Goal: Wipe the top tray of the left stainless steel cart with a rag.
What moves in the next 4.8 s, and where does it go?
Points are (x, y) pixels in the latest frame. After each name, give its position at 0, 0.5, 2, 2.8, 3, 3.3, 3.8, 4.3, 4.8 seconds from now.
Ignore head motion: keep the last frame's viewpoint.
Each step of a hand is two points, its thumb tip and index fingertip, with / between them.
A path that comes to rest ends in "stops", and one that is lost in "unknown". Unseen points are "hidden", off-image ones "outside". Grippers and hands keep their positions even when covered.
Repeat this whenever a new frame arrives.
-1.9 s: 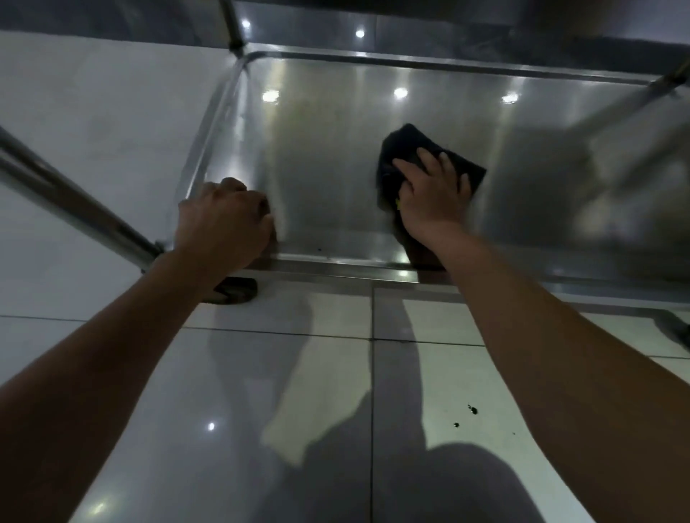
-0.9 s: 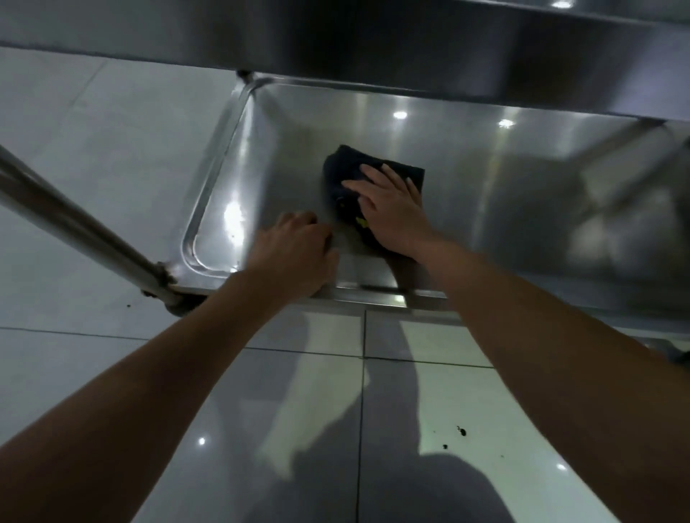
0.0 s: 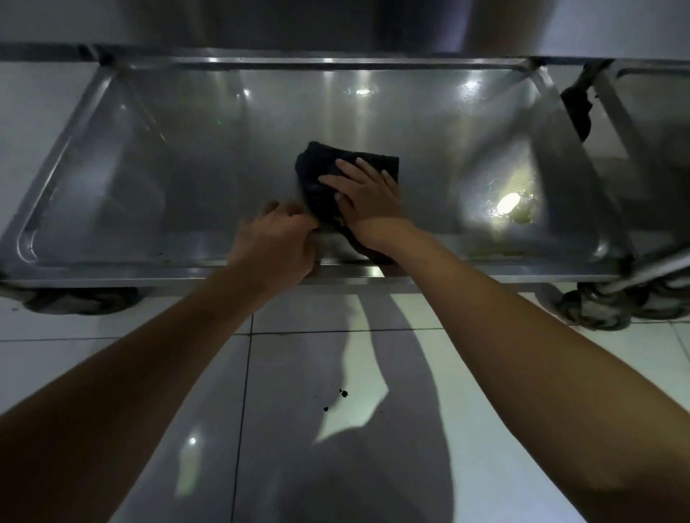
dark folded rag: (343, 185) (378, 178) (374, 194) (557, 206) (524, 209) (405, 213) (423, 215) (533, 215) (525, 161)
left hand: (309, 231)/(313, 226) (342, 227)/(341, 220) (320, 229)/(325, 230) (346, 232)/(343, 233) (334, 243)/(337, 226) (320, 250)/(321, 227) (329, 255)/(319, 240) (367, 237)/(364, 233) (380, 232)/(367, 214)
right hand: (338, 193)/(322, 176) (374, 183)/(358, 166) (365, 212)/(350, 187) (548, 213)/(539, 190) (513, 220)/(506, 194) (393, 239)/(382, 206) (423, 241)/(407, 210) (525, 228)/(517, 201) (509, 173)/(501, 151)

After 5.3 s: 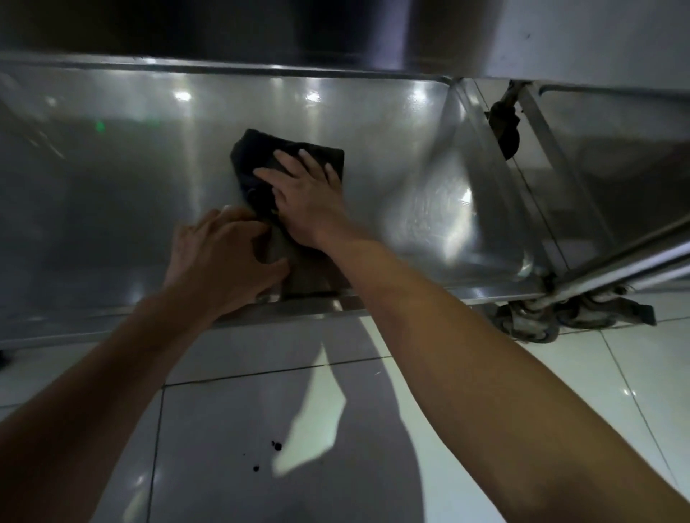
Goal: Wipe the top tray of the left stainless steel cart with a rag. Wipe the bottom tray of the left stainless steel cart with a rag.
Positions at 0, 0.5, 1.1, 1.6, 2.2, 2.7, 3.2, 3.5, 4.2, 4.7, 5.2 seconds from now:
dark folded rag: (284, 171) (472, 178) (279, 188) (401, 195) (414, 226) (351, 252) (473, 247) (327, 269) outside hidden hidden
left hand: (294, 258)/(269, 230) (279, 253)/(269, 228) (250, 264)/(239, 261) (251, 264)/(244, 258) (251, 273)/(246, 257) (250, 280)/(248, 246) (248, 284)/(248, 256) (217, 298)/(216, 291) outside unknown
right hand: (276, 191)/(258, 169) (461, 187)/(453, 166) (269, 206)/(251, 185) (393, 208)/(380, 187) (398, 247)/(388, 218) (353, 278)/(335, 253) (465, 268)/(464, 239) (342, 294)/(326, 263) outside unknown

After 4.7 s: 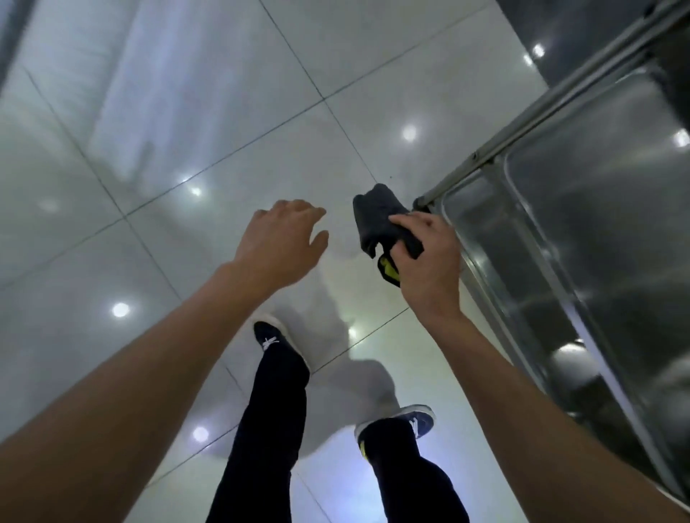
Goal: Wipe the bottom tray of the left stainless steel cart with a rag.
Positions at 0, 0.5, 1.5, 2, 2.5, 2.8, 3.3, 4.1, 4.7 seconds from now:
dark folded rag: (384, 226) outside outside outside outside outside outside outside outside
left hand: (324, 228)/(320, 203) outside outside outside outside outside outside outside outside
right hand: (396, 243)/(392, 219) outside outside outside outside outside outside outside outside

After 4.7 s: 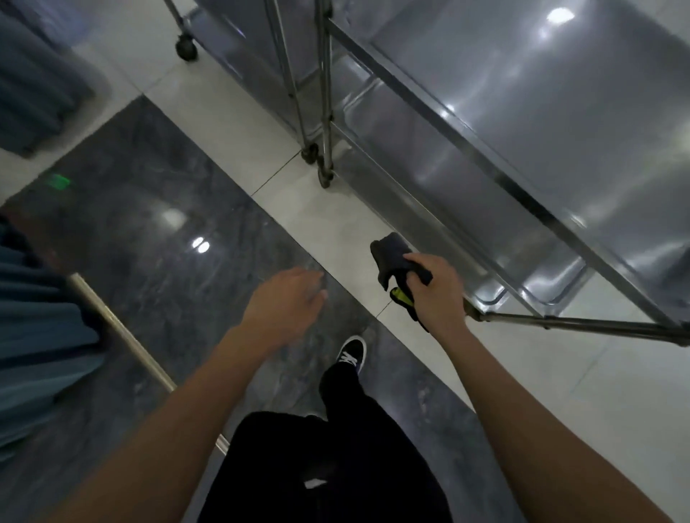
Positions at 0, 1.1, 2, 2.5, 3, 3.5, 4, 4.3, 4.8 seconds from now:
dark folded rag: (397, 267) (363, 207) (374, 184) (361, 172) (356, 168) (355, 172) (393, 204) (421, 228) (400, 197)
left hand: (321, 291)/(321, 281) (329, 201)/(336, 190) (347, 180)/(349, 182) (341, 176)/(339, 178) (338, 181)/(339, 178) (334, 182)/(332, 181) (364, 196)/(363, 195) (361, 192)/(362, 187) (359, 190)/(360, 182)
right hand: (413, 278)/(403, 259) (366, 212)/(369, 203) (367, 184)/(375, 177) (355, 172)/(358, 164) (352, 169)/(353, 161) (350, 174)/(352, 166) (388, 206)/(393, 198) (416, 228)/(423, 221) (394, 196)/(399, 188)

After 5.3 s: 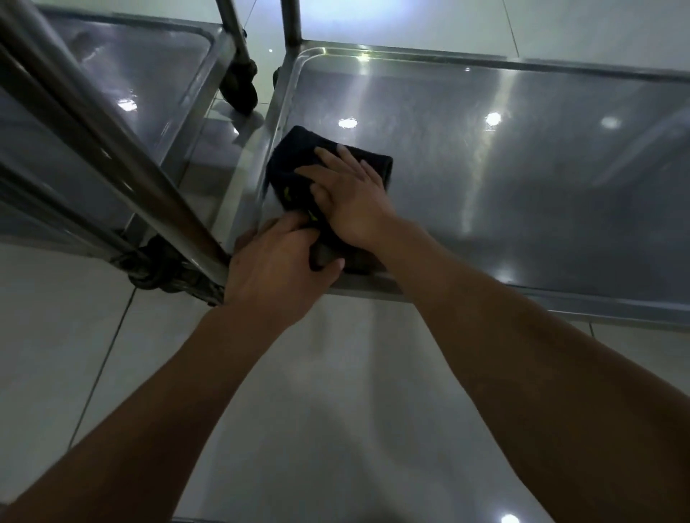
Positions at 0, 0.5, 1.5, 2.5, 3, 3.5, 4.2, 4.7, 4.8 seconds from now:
dark folded rag: (325, 176) (434, 181) (427, 169) (298, 170) (330, 171) (495, 179) (554, 261) stops
left hand: (341, 254)/(328, 241) (377, 247)/(359, 218) (344, 238)/(327, 216) (327, 256)/(314, 231) (327, 266)/(316, 232) (399, 262)/(390, 259) (462, 284)/(449, 282) (461, 281)/(452, 278) (470, 283)/(455, 286)
right hand: (317, 185)/(298, 167) (423, 192)/(412, 170) (411, 178)/(403, 156) (295, 178)/(271, 169) (322, 176)/(305, 163) (487, 183)/(475, 165) (539, 269)/(531, 240) (531, 274)/(526, 243) (536, 279)/(529, 244)

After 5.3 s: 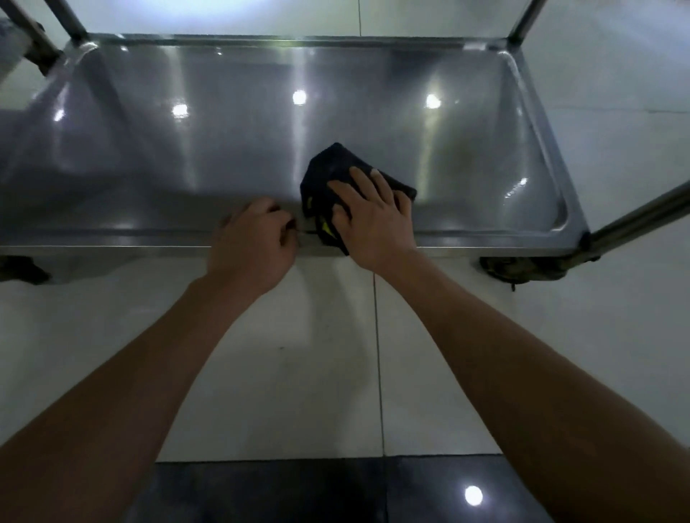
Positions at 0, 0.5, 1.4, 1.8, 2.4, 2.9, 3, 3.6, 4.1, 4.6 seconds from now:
dark folded rag: (353, 194) (538, 199) (310, 168) (426, 164) (488, 158) (315, 131) (300, 129) (430, 128) (528, 160) (531, 205)
left hand: (291, 228)/(288, 224) (362, 224)/(358, 215) (302, 220)/(286, 214) (339, 204)/(329, 187) (315, 186)/(299, 187) (303, 191)/(289, 195) (303, 188)/(293, 190) (365, 191)/(360, 191) (403, 198)/(380, 184) (388, 215)/(370, 217)
right hand: (338, 204)/(334, 181) (524, 203)/(526, 180) (292, 179)/(289, 159) (411, 170)/(409, 150) (467, 162)/(470, 143) (296, 140)/(293, 121) (283, 140)/(278, 121) (413, 135)/(412, 118) (511, 160)/(514, 141) (510, 209)/(516, 187)

